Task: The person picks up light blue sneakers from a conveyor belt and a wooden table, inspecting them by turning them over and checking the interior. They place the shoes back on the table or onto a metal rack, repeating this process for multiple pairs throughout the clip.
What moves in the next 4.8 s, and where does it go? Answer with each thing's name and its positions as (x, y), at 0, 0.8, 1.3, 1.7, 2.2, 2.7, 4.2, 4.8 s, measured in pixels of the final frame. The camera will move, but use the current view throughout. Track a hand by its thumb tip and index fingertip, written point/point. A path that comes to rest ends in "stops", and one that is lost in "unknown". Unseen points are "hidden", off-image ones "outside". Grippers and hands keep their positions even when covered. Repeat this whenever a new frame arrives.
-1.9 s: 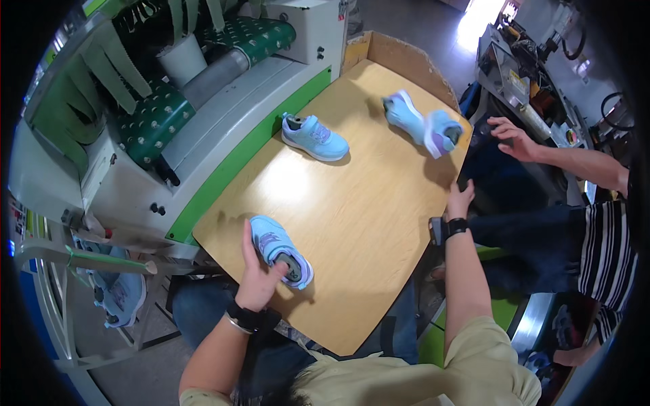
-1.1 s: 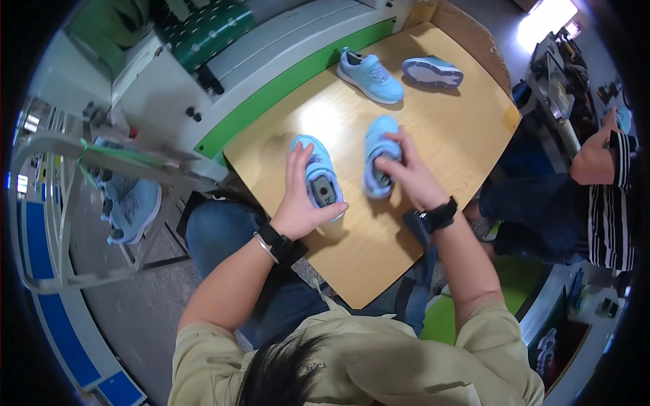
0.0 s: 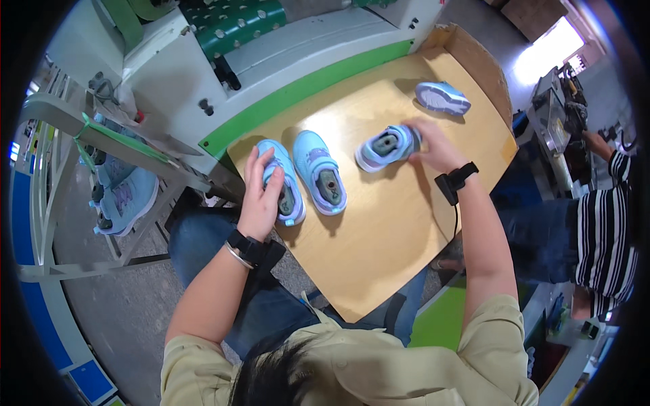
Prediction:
light blue sneaker: (281, 183) (279, 175) (279, 175) (279, 175) (286, 172) (311, 169) (305, 177) (293, 188)
light blue sneaker: (388, 147) (379, 147) outside outside outside outside hidden hidden
light blue sneaker: (442, 98) (442, 98) (442, 98) (420, 118) (375, 148) (327, 167) stops
light blue sneaker: (320, 173) (324, 158) outside outside outside outside hidden hidden
light blue sneaker: hidden hidden (462, 61) (462, 61) (462, 61) (462, 61) (365, 143) (360, 163)
left hand: (278, 171)/(270, 152) (346, 176)/(311, 134) outside (264, 186)/(239, 157) (312, 200)/(267, 163) (297, 183)/(285, 155) (306, 179)/(284, 146) (283, 169)/(272, 144)
right hand: (414, 154)/(407, 122) (384, 160)/(406, 126) outside (433, 121)/(444, 111) (373, 171)/(390, 143) (461, 94)/(471, 87) (365, 160)/(381, 129) (397, 121)/(422, 98)

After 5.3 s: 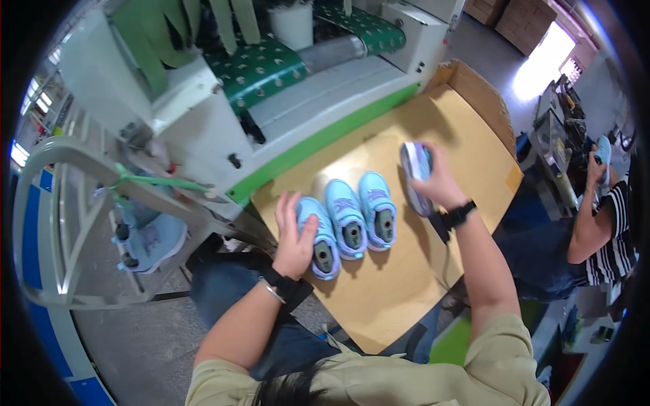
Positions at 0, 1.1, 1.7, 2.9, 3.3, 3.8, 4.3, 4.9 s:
light blue sneaker: (346, 218) (346, 218) (346, 218) (346, 218) (346, 218) (346, 218) (339, 212) (366, 7)
light blue sneaker: (377, 210) (377, 210) (366, 3) (328, 2) stops
light blue sneaker: (417, 178) (342, 64) (245, 40) (245, 40) hidden hidden hidden hidden
light blue sneaker: hidden hidden (446, 107) (419, 147) (404, 240) (395, 272) (252, 34) (238, 36)
left hand: (313, 217)/(299, 194) (362, 80)/(322, 29) (348, 239)/(339, 196) (356, 232)/(351, 201) (358, 227)/(350, 197) (408, 289)/(403, 256) (293, 50)/(250, 8) (347, 261)/(337, 220)
right hand: (414, 179)/(424, 144) (396, 238)/(407, 206) (368, 23)/outside (425, 172)/(432, 144) (410, 256)/(422, 227) (422, 259)/(418, 255) (332, 240)/(349, 202) (370, 26)/outside

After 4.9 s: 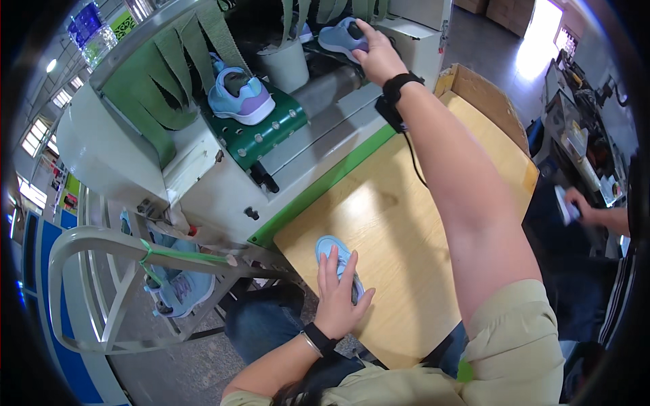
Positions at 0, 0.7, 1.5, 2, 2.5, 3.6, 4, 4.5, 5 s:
light blue sneaker: (337, 266) (338, 268) (336, 267) (341, 276) (352, 283) (345, 288) (343, 281) (325, 294) (325, 294)
light blue sneaker: hidden (450, 115) (415, 193) (375, 311) (421, 307) (385, 321) (351, 323) stops
light blue sneaker: hidden hidden hidden hidden hidden (415, 168) (414, 157) (386, 229) (352, 367)
left hand: (369, 292)/(354, 255) (349, 289)/(349, 267) (350, 285)/(326, 255) (365, 295)/(321, 252) (356, 299)/(330, 251) (365, 300)/(331, 257) (379, 304)/(341, 251) (281, 256)/(293, 235) (350, 351)/(347, 285)
right hand: (354, 53)/(356, 20) (412, 144)/(418, 116) (421, 209)/(405, 196) (369, 273)/(390, 236) (363, 277)/(375, 242) (372, 279)/(385, 245) (430, 156)/(453, 141) (430, 237)/(426, 219) (405, 283)/(395, 256)

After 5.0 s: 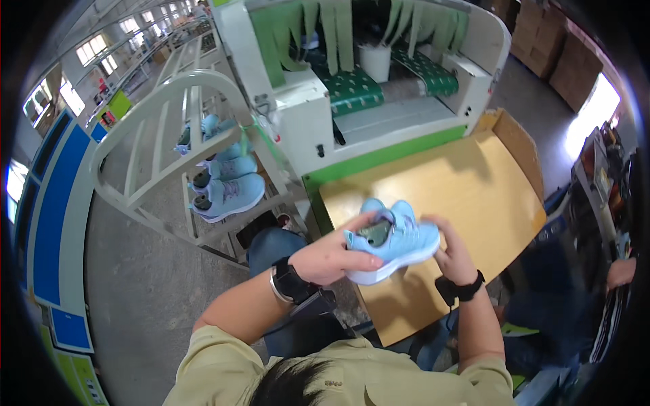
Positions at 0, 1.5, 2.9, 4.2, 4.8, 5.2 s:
light blue sneaker: (373, 208) (373, 208) (373, 208) (379, 240) (450, 52) (414, 53)
light blue sneaker: (394, 244) (331, 48) (331, 48) (331, 48) (331, 48) hidden
light blue sneaker: hidden (496, 163) (457, 189) (359, 69) (352, 63) (352, 63)
left hand: (379, 261)/(390, 214) (394, 195)/(385, 172) (417, 238)/(423, 178) (372, 92)/(334, 73) (393, 180)/(394, 166) (393, 185)/(394, 171)
right hand: (425, 246)/(424, 220) (459, 198)/(468, 186) (486, 175)/(481, 167) (373, 272)/(390, 236) (453, 67)/(472, 50) (451, 146)/(471, 135)

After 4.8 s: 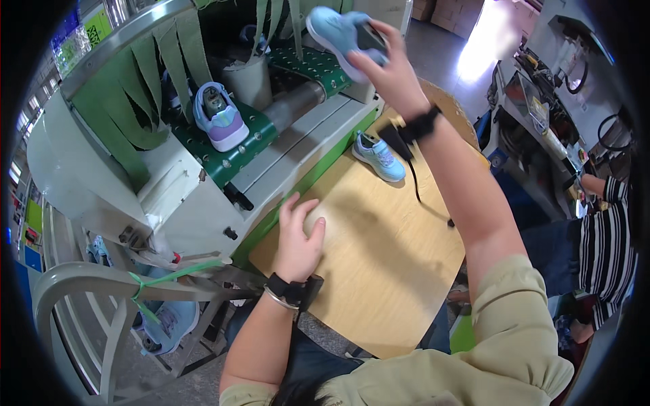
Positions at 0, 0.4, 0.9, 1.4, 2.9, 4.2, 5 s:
light blue sneaker: (345, 41) (294, 55) (294, 55) (294, 55) hidden hidden hidden
light blue sneaker: (379, 156) (369, 156) (387, 247) (381, 246) (363, 298) (322, 257) (319, 257)
light blue sneaker: hidden hidden hidden hidden (390, 187) (385, 173) (359, 246)
left hand: (322, 221)/(316, 204) (324, 225)/(318, 208) (379, 268)/(364, 230) (366, 262)/(365, 244) (358, 254)/(364, 244) (313, 227)/(304, 213) (339, 272)/(327, 228)
right hand: (350, 57)/(369, 26) (365, 139)/(382, 117) (414, 235)/(418, 213) (396, 246)/(404, 219) (386, 265)/(377, 269) (399, 184)/(408, 172) (358, 269)/(370, 234)

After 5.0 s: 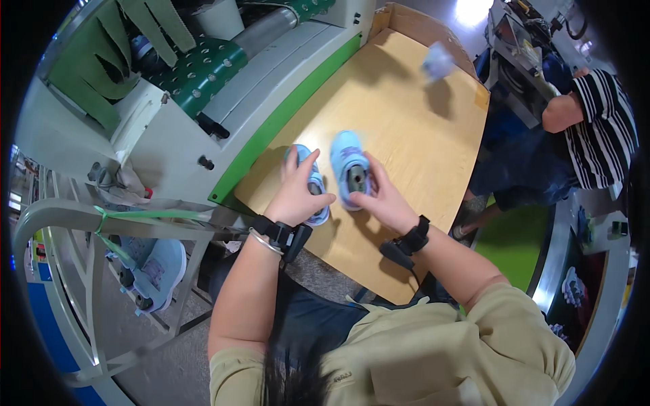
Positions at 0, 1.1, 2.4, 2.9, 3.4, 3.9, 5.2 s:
light blue sneaker: (307, 183) (287, 177) stops
light blue sneaker: (350, 168) (326, 169) stops
light blue sneaker: (438, 62) (358, 109) (390, 183) (381, 186) (382, 186) (382, 184) (355, 156)
left hand: (331, 199)/(314, 154) (349, 215)/(341, 159) (350, 193)/(339, 157) (356, 162)/(360, 159) (356, 162)/(362, 160) (352, 164)/(358, 160) (361, 196)/(355, 160)
right hand: (351, 194)/(363, 157) (363, 121)/(373, 117) (393, 228)/(389, 223) (398, 230)/(389, 230) (398, 230)/(392, 230) (399, 229)/(391, 227) (362, 74)/(366, 55)

